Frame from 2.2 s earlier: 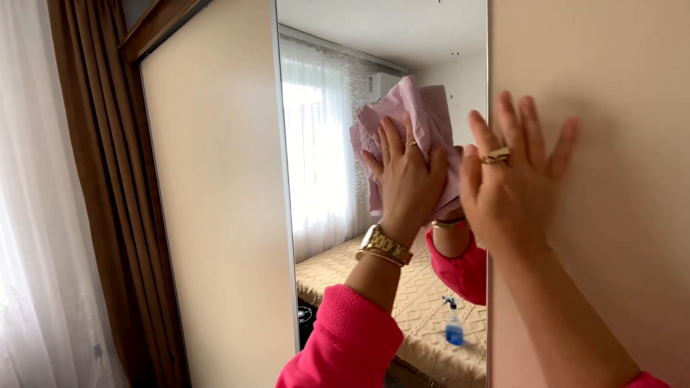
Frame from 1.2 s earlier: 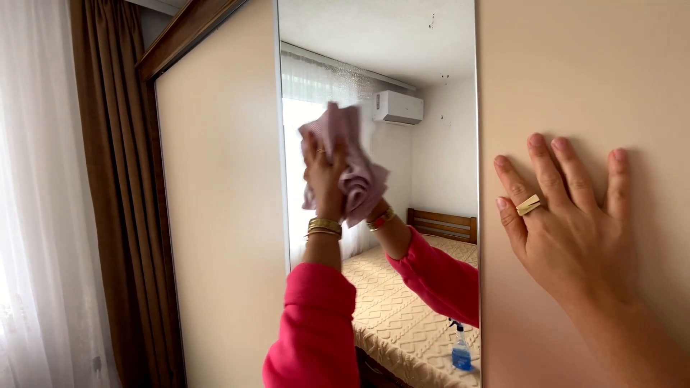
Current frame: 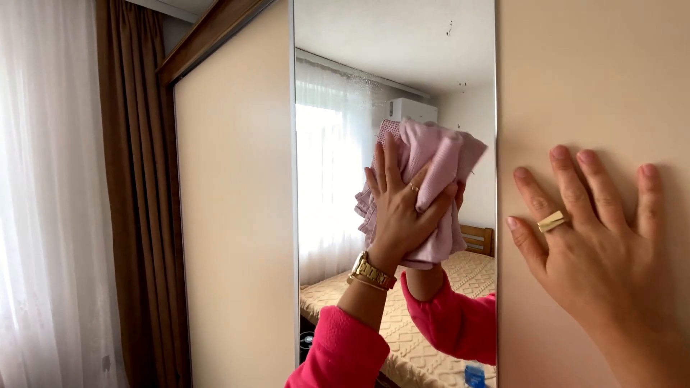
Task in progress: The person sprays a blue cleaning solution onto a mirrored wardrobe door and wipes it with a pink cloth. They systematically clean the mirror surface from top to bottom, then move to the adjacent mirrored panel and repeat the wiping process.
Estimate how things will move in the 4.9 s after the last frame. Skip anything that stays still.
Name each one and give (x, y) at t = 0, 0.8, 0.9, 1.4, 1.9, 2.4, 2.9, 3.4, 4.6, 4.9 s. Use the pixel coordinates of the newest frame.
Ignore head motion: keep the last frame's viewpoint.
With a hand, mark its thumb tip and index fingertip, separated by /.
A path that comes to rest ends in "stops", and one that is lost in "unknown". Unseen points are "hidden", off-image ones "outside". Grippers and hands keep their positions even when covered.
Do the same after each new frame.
pink cloth: (420, 189) (341, 131) (314, 158) (370, 135) (431, 230) (302, 248) (327, 304) (409, 374) (361, 356) outside
left hand: (450, 194)/(438, 153) (337, 118)/(318, 110) (308, 133)/(293, 135) (374, 111)/(362, 103) (448, 232)/(442, 203) (294, 235)/(285, 229) (320, 290)/(305, 276) (418, 374)/(410, 347) (359, 349)/(334, 327) outside
right hand: (512, 216)/(519, 172) (527, 228)/(535, 179) (526, 228)/(534, 180) (512, 221)/(520, 176) (509, 218)/(518, 175) (495, 227)/(503, 185) (476, 262)/(478, 208) (471, 378)/(464, 340) (472, 383)/(461, 349) (471, 377)/(458, 343)

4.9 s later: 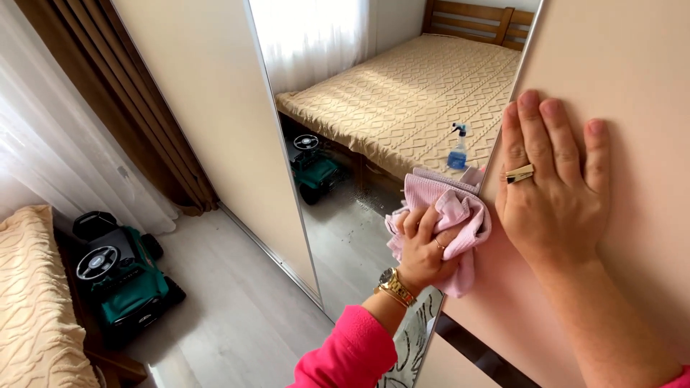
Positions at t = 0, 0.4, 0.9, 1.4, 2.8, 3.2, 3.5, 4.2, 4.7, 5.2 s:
pink cloth: (442, 226) (323, 154) (339, 216) (414, 135) (429, 262) (482, 120) outside outside outside outside
left hand: (460, 240)/(462, 220) (316, 146)/(301, 139) (319, 198)/(315, 206) (411, 132)/(393, 109) (444, 275)/(429, 251) (507, 142)/(516, 103) outside unknown
right hand: (512, 143)/(506, 103) (513, 158)/(514, 119) (521, 158)/(528, 111) (537, 163)/(539, 115) (537, 168)/(538, 120) (541, 176)/(551, 141) (553, 169)/(564, 130) (614, 44)/outside (608, 31)/outside (664, 15)/outside

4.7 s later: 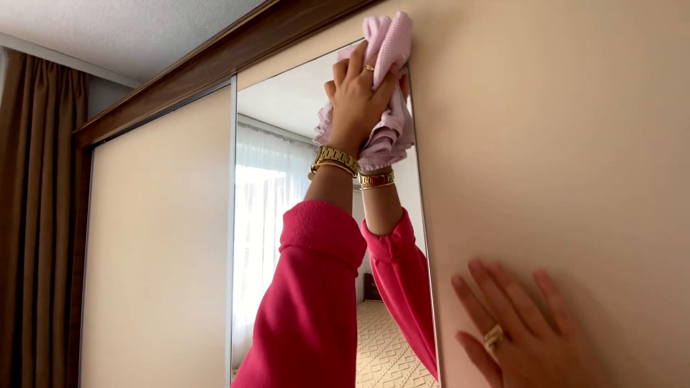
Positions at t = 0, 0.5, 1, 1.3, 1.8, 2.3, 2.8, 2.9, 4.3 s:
pink cloth: (370, 92) (295, 130) (385, 208) (376, 133) (299, 173) (364, 186) (262, 186) (256, 197) outside
left hand: (398, 70)/(384, 56) (297, 103)/(287, 100) (406, 203)/(406, 174) (391, 132)/(383, 103) (303, 156)/(295, 141) (377, 181)/(366, 147) (251, 162)/(249, 166) (246, 173)/(242, 173) (294, 361)/(295, 359)
right hand: (462, 334)/(457, 279) (483, 331)/(476, 272) (485, 316)/(482, 258) (497, 322)/(494, 262) (509, 334)/(504, 272) (508, 330)/(505, 271) (516, 337)/(514, 278) (515, 331)/(515, 270) (322, 356)/(325, 364)

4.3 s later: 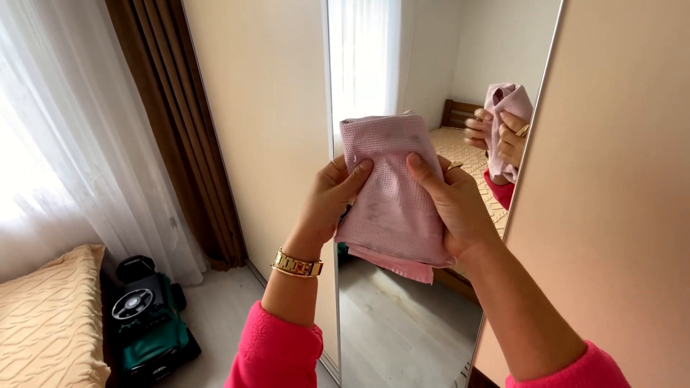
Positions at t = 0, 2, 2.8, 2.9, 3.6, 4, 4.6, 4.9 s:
pink cloth: (392, 194) (586, 14) (483, 222) (474, 255) (461, 36) (420, 241) (433, 63) (380, 173)
left hand: (372, 161)/(374, 160) (369, 159)/(378, 152) (363, 209)/(370, 199) (356, 213)/(363, 204) (335, 220)/(343, 212) (326, 230)/(334, 221) (324, 249)/(332, 241) (317, 260)/(325, 251)
right hand: (404, 153)/(406, 163) (514, 38)/outside (479, 240)/(446, 212) (458, 283)/(433, 265) (485, 40)/(456, 16) (409, 256)/(395, 240) (403, 71)/(387, 68) (363, 184)/(348, 164)

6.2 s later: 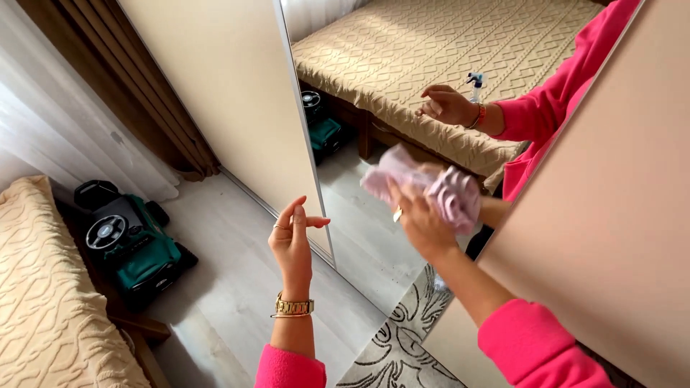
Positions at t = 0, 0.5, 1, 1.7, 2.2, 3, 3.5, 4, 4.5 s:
pink cloth: (423, 189) (438, 200) (519, 100) (431, 203) (434, 199) (424, 132) (391, 217) (416, 152) (413, 210)
left hand: (298, 209)/(307, 197) (303, 218)/(311, 207) (316, 231)/(325, 220) (339, 259)/(344, 248) (346, 269)/(351, 260) (327, 205)/(327, 193) (315, 166)/(323, 159) (313, 176)/(328, 165) (308, 174)/(322, 164)
right hand: (410, 204)/(406, 196) (422, 220)/(418, 216) (482, 123)/(476, 86) (419, 218)/(409, 208) (425, 214)/(417, 200) (400, 141)/(398, 134) (378, 225)/(374, 218) (391, 160)/(392, 155) (399, 219)/(393, 211)

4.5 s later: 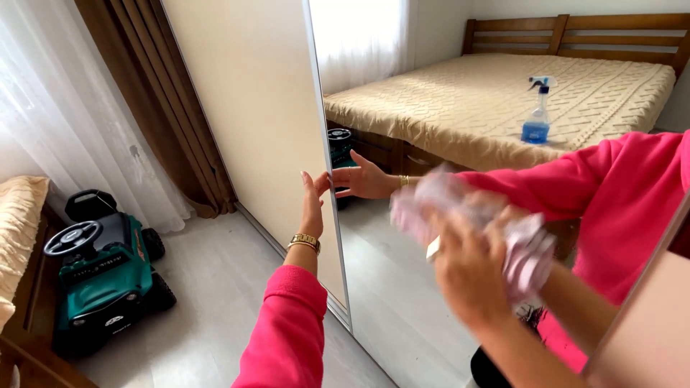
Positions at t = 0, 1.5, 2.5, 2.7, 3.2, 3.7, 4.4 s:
pink cloth: (472, 232) (606, 85) (568, 198) (560, 220) (505, 325) (580, 181) (507, 248)
left hand: (303, 175)/(327, 173) (300, 195)/(327, 187) (346, 294)/(365, 288) (352, 308)/(374, 303) (359, 368)/(378, 361) (344, 382)/(361, 374) outside
right hand: (445, 248)/(434, 233) (509, 84)/(510, 97) unknown

